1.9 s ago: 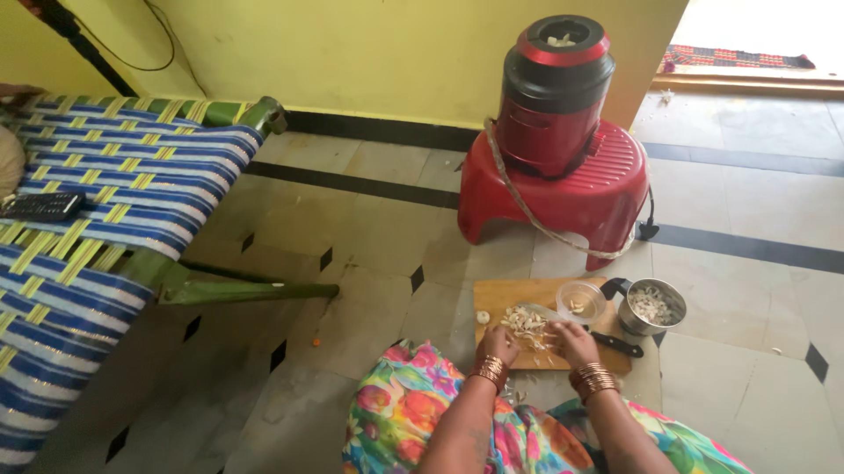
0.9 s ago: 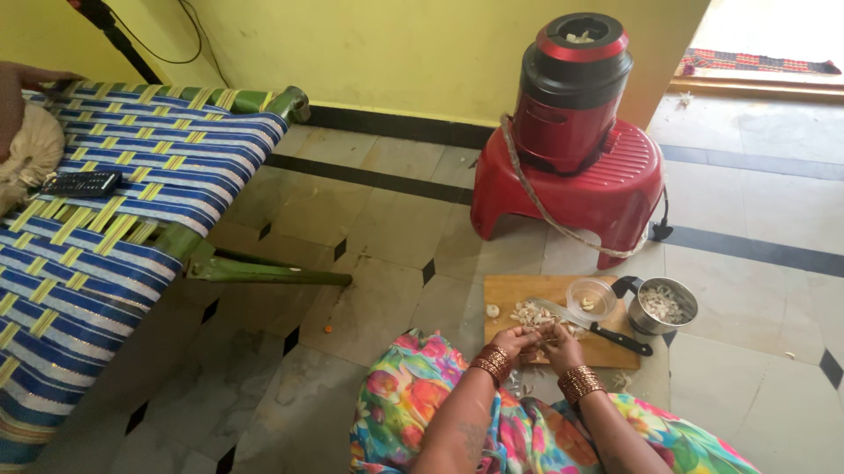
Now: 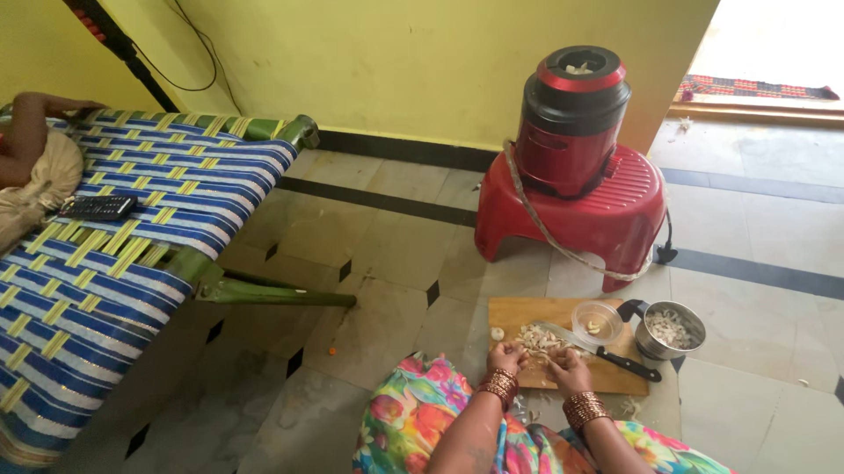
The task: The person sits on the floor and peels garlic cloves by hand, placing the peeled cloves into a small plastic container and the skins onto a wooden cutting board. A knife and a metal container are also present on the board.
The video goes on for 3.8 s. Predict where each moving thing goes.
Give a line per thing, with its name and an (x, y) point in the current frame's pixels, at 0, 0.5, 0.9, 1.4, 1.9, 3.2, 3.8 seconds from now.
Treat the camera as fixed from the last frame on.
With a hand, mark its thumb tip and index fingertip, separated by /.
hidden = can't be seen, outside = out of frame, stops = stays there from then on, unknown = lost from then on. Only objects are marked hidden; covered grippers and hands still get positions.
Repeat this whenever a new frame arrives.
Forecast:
left hand: (527, 336)/(520, 335) (547, 355)/(546, 357) (548, 356)/(545, 361) (544, 363)/(544, 363) (545, 367)/(545, 367) (539, 357)/(538, 358) (548, 359)/(534, 351)
right hand: (543, 353)/(546, 349) (540, 360)/(543, 353) (538, 366)/(542, 357) (536, 371)/(540, 363) (537, 376)/(539, 367) (538, 367)/(540, 367) (549, 371)/(559, 370)

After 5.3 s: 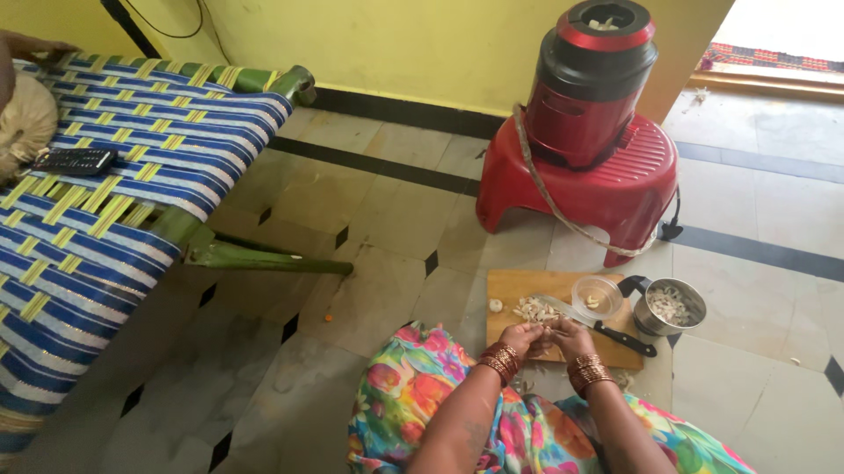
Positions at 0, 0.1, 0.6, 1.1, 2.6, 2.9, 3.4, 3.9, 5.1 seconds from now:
garlic clove: (547, 328) (549, 326) (550, 333) (550, 335) (555, 331) (558, 325) (548, 328) (549, 329) (565, 329)
left hand: (544, 323)/(549, 327) (547, 323)/(553, 327) (549, 332)/(553, 332) (551, 337)/(553, 330) (543, 317)/(540, 314) (525, 310)/(529, 306) (547, 336)/(542, 331) (546, 325)/(544, 326) (548, 329)/(550, 328)
right hand: (542, 326)/(540, 320) (542, 325)/(538, 319) (545, 332)/(543, 333) (548, 330)/(546, 334) (562, 320)/(554, 320) (554, 322)/(546, 328) (550, 334)/(548, 331) (545, 333)/(550, 333) (559, 328)/(561, 335)

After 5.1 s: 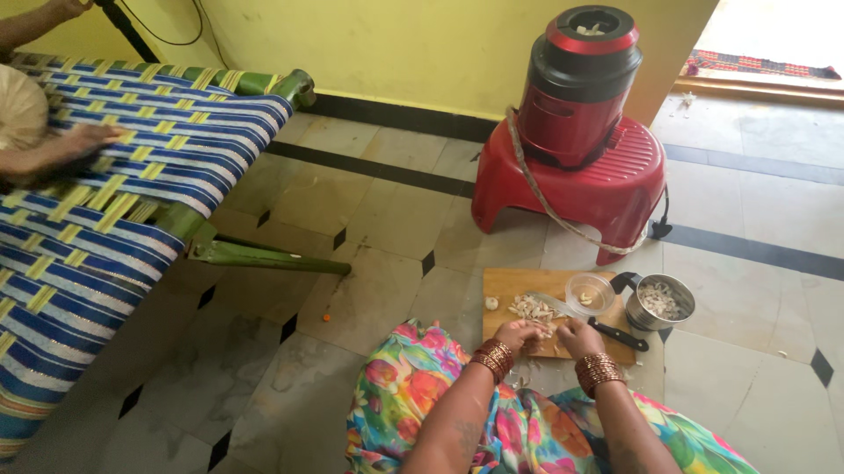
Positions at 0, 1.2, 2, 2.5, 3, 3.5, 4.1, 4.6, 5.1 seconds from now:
garlic clove: (561, 327) (544, 322) (544, 323) (544, 325) (544, 328) (545, 328) (551, 327) (542, 319) (544, 324)
right hand: (555, 325)/(557, 332) (540, 329)/(546, 327) (540, 332)/(547, 332) (540, 332)/(547, 330) (544, 331)/(551, 332) (545, 332)/(557, 333) (558, 313)/(554, 318) stops

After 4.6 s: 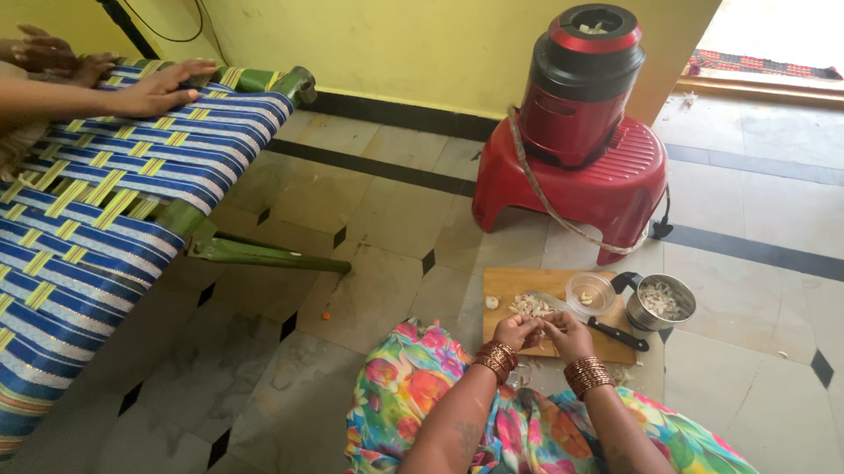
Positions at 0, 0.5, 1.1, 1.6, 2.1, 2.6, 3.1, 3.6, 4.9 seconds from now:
garlic clove: (542, 319) (544, 324) (542, 321) (555, 313) (554, 315) (581, 307) (586, 297) hidden hidden
left hand: (540, 314)/(541, 320) (543, 321)/(543, 324) (538, 315)/(537, 319) (536, 318)/(541, 326) (532, 344)/(528, 321) (523, 351)/(524, 329) (524, 362)/(527, 342) (518, 361)/(517, 335) (527, 369)/(529, 349)
right hand: (543, 319)/(545, 318) (544, 325)/(548, 320) (540, 322)/(537, 321) (556, 310)/(556, 310) (558, 318)/(550, 314) (590, 312)/(587, 303) (590, 294)/(592, 280) (541, 344)/(540, 333) (534, 343)/(529, 337)

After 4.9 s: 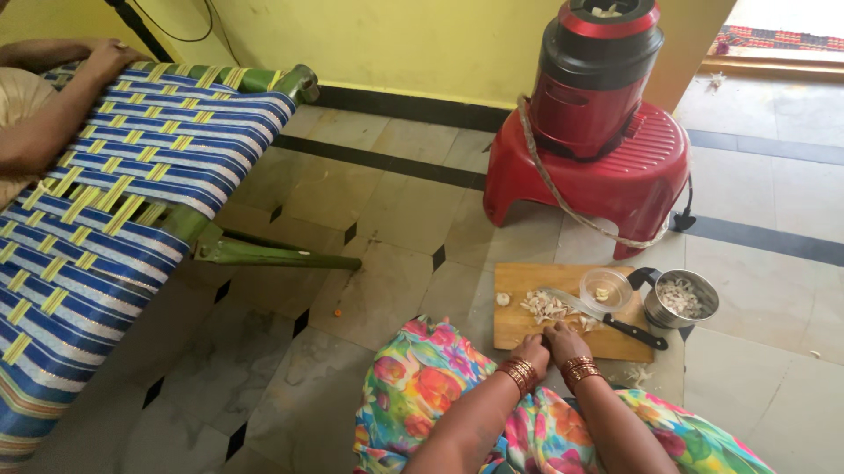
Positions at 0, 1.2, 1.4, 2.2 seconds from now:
left hand: (542, 364)/(544, 344) (549, 317)/(548, 317) stops
right hand: (548, 338)/(543, 332) (548, 319)/(546, 315) (545, 321)/(545, 319) (554, 344)/(562, 342)

